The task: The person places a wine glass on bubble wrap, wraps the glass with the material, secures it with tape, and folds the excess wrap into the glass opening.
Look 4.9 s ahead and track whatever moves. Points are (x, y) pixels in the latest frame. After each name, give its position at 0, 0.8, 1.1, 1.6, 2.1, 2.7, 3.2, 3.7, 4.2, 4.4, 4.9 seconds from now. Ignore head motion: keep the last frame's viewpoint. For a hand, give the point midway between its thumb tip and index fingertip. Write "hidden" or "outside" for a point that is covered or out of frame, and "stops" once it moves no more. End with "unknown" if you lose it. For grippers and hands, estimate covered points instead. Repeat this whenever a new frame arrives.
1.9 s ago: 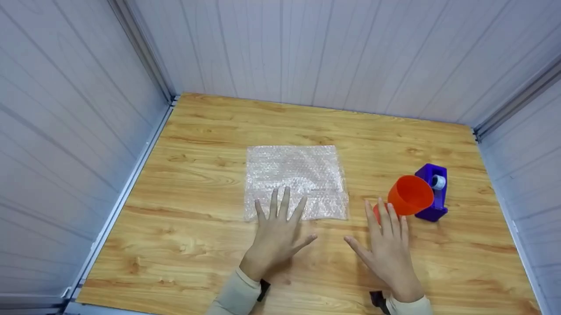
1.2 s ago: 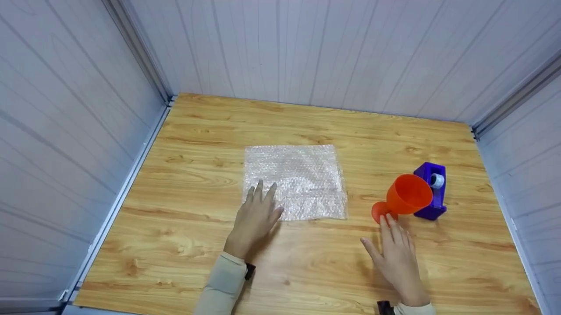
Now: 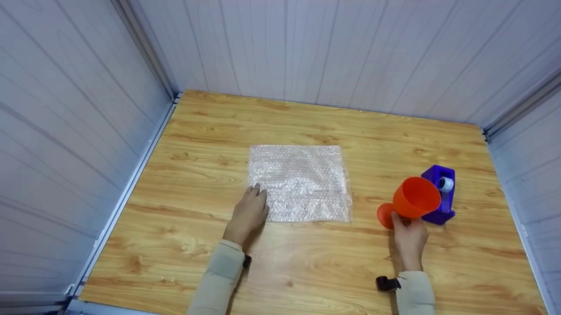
orange plastic wine glass: (409, 202) (401, 190) (387, 178) (390, 178) (390, 178) (385, 172) (369, 175) (353, 178) (321, 175) (306, 174) (294, 177)
clear bubble wrap sheet: (299, 184) (300, 183) (300, 182) (325, 191) (331, 192) stops
left hand: (263, 196) (263, 196) (263, 196) (285, 202) (294, 206) (294, 207) (294, 207) (287, 205) (272, 208) (269, 208) (264, 196)
right hand: (395, 211) (387, 201) (375, 190) (376, 189) (377, 189) (369, 191) (362, 199) (351, 204) (319, 201) (306, 200) (293, 202)

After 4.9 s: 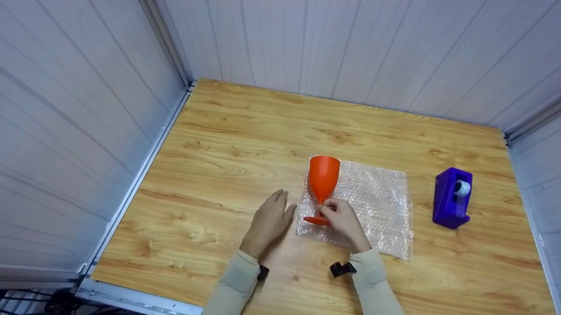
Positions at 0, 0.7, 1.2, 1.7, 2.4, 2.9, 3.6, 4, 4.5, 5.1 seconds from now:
orange plastic wine glass: (323, 184) (319, 185) (318, 185) (319, 185) (320, 186) (323, 186) (326, 186) (329, 187) (333, 188) (336, 189)
left hand: (288, 196) (304, 171) (308, 172) (312, 175) (312, 174) (317, 174) (321, 175) (318, 171) (319, 170) (323, 172)
right hand: (316, 208) (311, 207) (310, 207) (314, 204) (325, 186) (330, 184) (333, 184) (338, 184) (344, 186) (347, 186)

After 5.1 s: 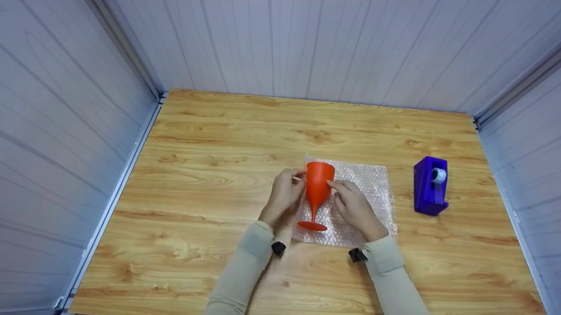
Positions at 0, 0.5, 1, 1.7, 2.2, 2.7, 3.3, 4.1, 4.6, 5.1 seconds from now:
orange plastic wine glass: (318, 190) (323, 191) (325, 191) (329, 192) (332, 193) (335, 193) (337, 193) (341, 194) stops
left hand: (304, 174) (310, 174) (314, 175) (319, 175) (324, 176) (328, 177) (331, 177) (339, 178) stops
right hand: (329, 186) (335, 189) (337, 190) (340, 195) (342, 195) (343, 194) (345, 193) stops

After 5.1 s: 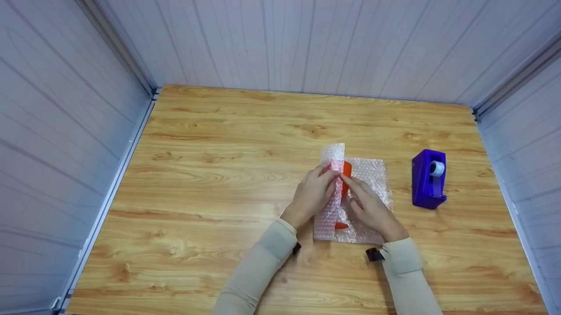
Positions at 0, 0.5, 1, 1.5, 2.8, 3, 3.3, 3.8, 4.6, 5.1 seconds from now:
orange plastic wine glass: (340, 189) (343, 189) (345, 190) (347, 189) (348, 188) (349, 188) stops
left hand: (334, 176) (337, 173) (340, 175) (344, 176) (342, 175) (343, 176) stops
right hand: (343, 186) (350, 186) (353, 187) (357, 186) stops

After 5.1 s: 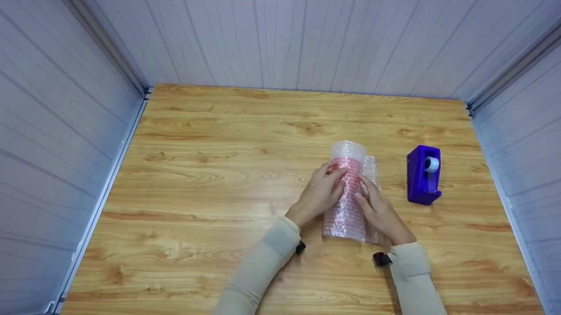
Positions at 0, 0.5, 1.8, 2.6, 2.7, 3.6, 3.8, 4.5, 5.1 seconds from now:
left hand: (342, 173) (344, 174) (343, 171) (347, 176) (348, 175) (353, 182) stops
right hand: (354, 182) (357, 182) (357, 184) (361, 185) (361, 185) (361, 187) (362, 188) (364, 185) (366, 183)

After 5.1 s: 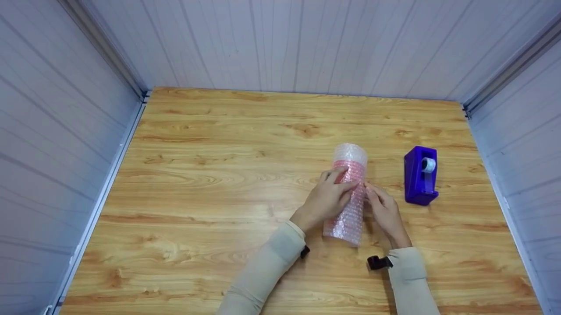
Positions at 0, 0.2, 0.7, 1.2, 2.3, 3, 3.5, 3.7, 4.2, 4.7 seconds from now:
orange plastic wine glass: (351, 187) (350, 187) (349, 187) (346, 186) (341, 187) (339, 189) (336, 190) stops
clear bubble wrap sheet: (348, 193) (348, 193) (347, 193) (344, 192) (340, 194) (338, 197) (336, 198) stops
left hand: (352, 184) (351, 185) (349, 185) (345, 183) (334, 183) (329, 183) (328, 180) (326, 182) (320, 186) (328, 174)
right hand: (363, 184) (364, 183) (363, 182) (358, 182) (353, 182) (350, 185) (347, 185) (344, 187) (335, 190) (333, 192)

